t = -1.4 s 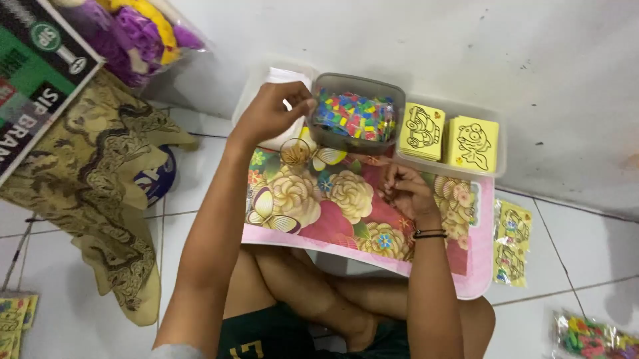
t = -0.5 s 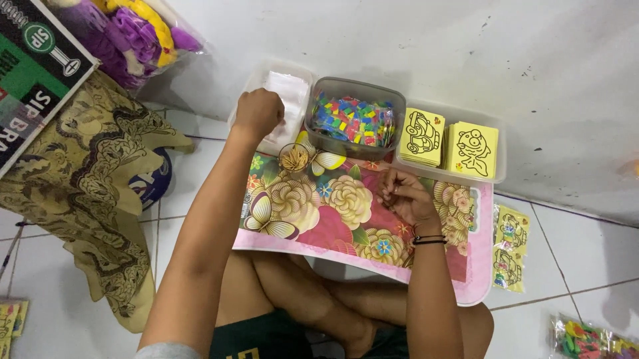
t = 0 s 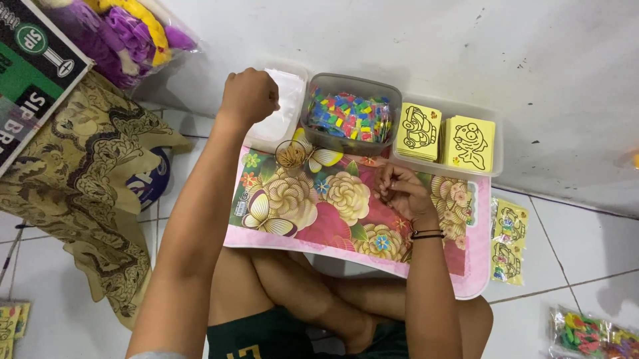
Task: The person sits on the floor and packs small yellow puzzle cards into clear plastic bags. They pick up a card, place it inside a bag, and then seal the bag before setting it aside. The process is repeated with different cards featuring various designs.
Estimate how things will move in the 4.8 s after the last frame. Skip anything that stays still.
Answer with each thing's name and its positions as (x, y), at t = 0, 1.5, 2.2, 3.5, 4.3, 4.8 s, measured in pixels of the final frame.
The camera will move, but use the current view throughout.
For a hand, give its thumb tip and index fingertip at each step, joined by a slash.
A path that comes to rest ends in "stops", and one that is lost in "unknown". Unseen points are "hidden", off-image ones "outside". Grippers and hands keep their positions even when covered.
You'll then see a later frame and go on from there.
clear plastic bag: (283, 100) (373, 175) (368, 185) (366, 193) (369, 188) (363, 180)
left hand: (271, 101)/(274, 99) (348, 192)/(344, 187) (328, 175)/(323, 171) (368, 189)/(362, 186) (365, 184)/(359, 188) (354, 165)/(353, 174)
right hand: (389, 181)/(387, 184) (386, 167)/(381, 160) (382, 168)/(377, 162) (382, 173)/(381, 165) (386, 168)/(388, 169) (393, 172)/(392, 179)

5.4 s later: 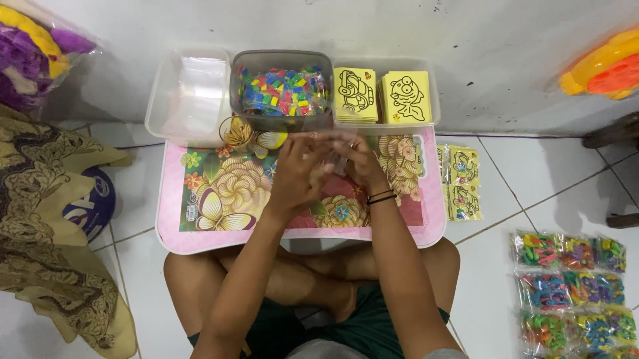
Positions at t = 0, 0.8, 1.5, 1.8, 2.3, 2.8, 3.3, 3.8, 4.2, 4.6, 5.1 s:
clear plastic bag: (332, 158) (317, 157) (318, 156) (317, 155) (315, 163) (317, 156) (319, 151) (325, 148) (326, 146) (323, 143) (318, 152)
yellow fish card: (407, 97) (407, 97) (407, 97) (407, 97) (407, 97) (407, 97) (407, 89) (408, 90) (402, 81) (371, 111) (393, 130)
left hand: (332, 167)/(333, 150) (314, 151)/(312, 156) (315, 154)/(311, 163) (314, 155)/(307, 162) (313, 152)/(311, 160) (317, 148)/(312, 163) (318, 149)/(317, 164) (316, 148)/(316, 164) (316, 148)/(315, 163) (316, 152)/(312, 161) (311, 146)/(313, 164)
right hand: (334, 141)/(320, 133) (336, 134)/(330, 134) (339, 131)/(335, 137) (343, 136)/(345, 115) (333, 137)/(332, 134) (358, 126)/(360, 118) (396, 113)/(408, 100) (396, 107)/(402, 109) (406, 92)/(408, 99) (402, 106)/(397, 103) (397, 138)/(408, 131)

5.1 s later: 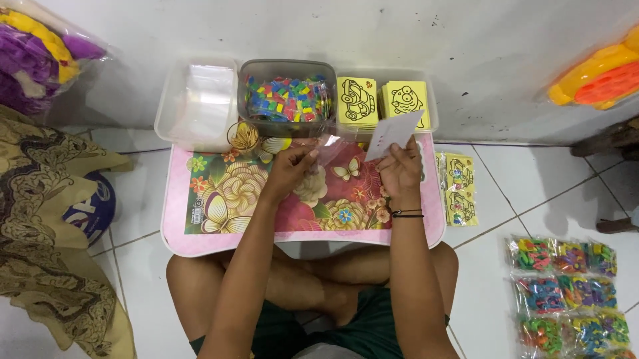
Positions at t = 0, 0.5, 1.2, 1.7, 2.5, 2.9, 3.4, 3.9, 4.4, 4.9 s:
clear plastic bag: (321, 156) (328, 155) (322, 161) (329, 160) (321, 177) (324, 176) (322, 176) (318, 173) (314, 164) (339, 152)
yellow fish card: (393, 136) (388, 150) (372, 129) (388, 132) (359, 143) (361, 149) (346, 163) (353, 162) (339, 159) (336, 151)
left hand: (315, 150)/(317, 167) (322, 163)/(316, 170) (319, 162)/(316, 172) (323, 166)/(315, 172) (323, 166)/(320, 176) (323, 168)/(322, 179) (323, 169)/(319, 180) (306, 156)/(324, 162) (294, 152)/(292, 156) (312, 155)/(317, 152)
right hand: (397, 143)/(407, 137) (400, 157)/(404, 152) (379, 147)/(389, 125) (394, 146)/(397, 139) (373, 140)/(389, 127) (378, 139)/(386, 125) (353, 154)/(356, 137) (375, 162)/(371, 149) (358, 160)/(355, 165) (374, 142)/(370, 134)

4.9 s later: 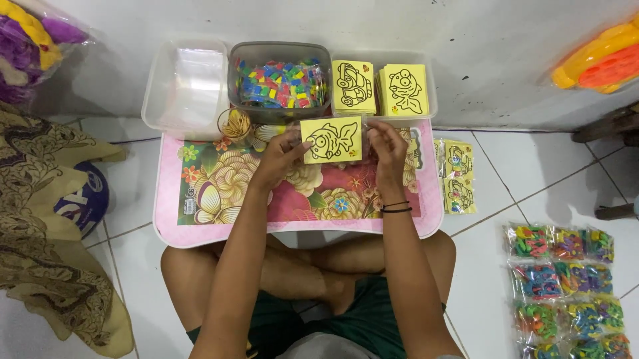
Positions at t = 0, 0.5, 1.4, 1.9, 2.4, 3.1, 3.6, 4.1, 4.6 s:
clear plastic bag: (334, 141) (332, 141) (331, 139) (324, 140) (324, 142) (329, 141) (330, 141) (328, 137) (321, 140)
yellow fish card: (332, 140) (322, 142) (320, 140) (314, 142) stops
left hand: (307, 145)/(312, 141) (308, 147)/(311, 142) (308, 144)/(311, 135) (308, 147)/(307, 140) (310, 148)/(307, 140) (305, 145)/(307, 133) (306, 146)/(308, 134) (301, 141)/(303, 129) (298, 138)/(302, 130)
right hand: (371, 130)/(367, 122) (353, 140)/(352, 133) (348, 141)/(349, 132) (345, 143)/(345, 136) (344, 144)/(342, 138) (359, 135)/(351, 134) (361, 137)/(355, 136) (385, 128)/(380, 123) (334, 95)/(331, 90)

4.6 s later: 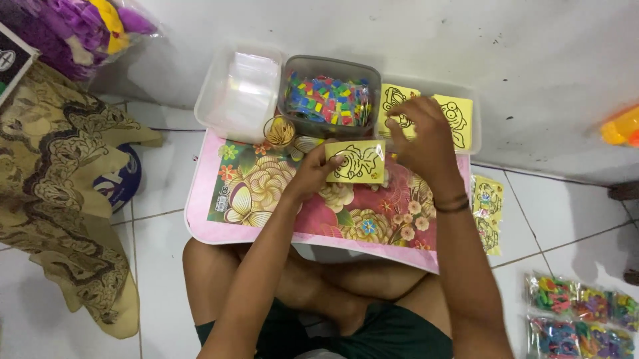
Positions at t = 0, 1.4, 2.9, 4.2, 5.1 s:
clear plastic bag: (361, 162) (365, 166) (369, 177) stops
yellow fish card: (354, 162) (351, 164) (359, 176) stops
small multicolored packet: hidden (449, 153) (383, 170) (358, 167) (355, 167)
left hand: (339, 156)/(344, 149) (337, 154)/(341, 149) (340, 172)/(349, 161) stops
right hand: (388, 122)/(387, 117) (438, 151)/(449, 151) (371, 174)/(387, 157) (370, 168)/(379, 170) (362, 171)/(371, 170)

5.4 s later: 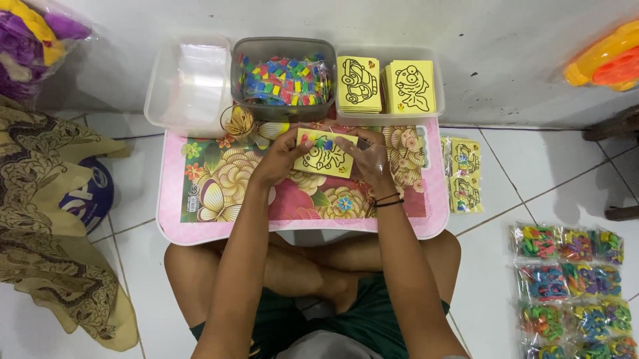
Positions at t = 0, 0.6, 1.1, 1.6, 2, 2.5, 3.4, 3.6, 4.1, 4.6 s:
clear plastic bag: (337, 155) (338, 149) (339, 149) (334, 147) (334, 148) (336, 146) (335, 143) (333, 143) (337, 139) (341, 136)
yellow fish card: (326, 153) (327, 146) (326, 146) (322, 145) (321, 146) (324, 144) (321, 142) (321, 141) (345, 126) (337, 135)
small multicolored packet: (318, 143) (318, 136) (319, 136) (316, 135) (316, 136) (317, 135) (313, 131) (315, 129) hidden hidden
left hand: (310, 144)/(315, 140) (309, 137)/(316, 126) (310, 139)/(318, 132) (304, 135)/(312, 129) (306, 136)/(313, 129) (304, 133)/(312, 125) (301, 131)/(308, 122) (300, 129)/(308, 121) (295, 132)/(300, 115) (293, 133)/(297, 116)
right hand: (333, 139)/(340, 141) (337, 140)/(338, 136) (335, 145)/(334, 129) (347, 130)/(349, 133) (345, 131)/(344, 130) (336, 139)/(336, 131) (366, 126)/(365, 115) (390, 122)/(394, 109) (257, 137)/(246, 123) (257, 125)/(249, 122)

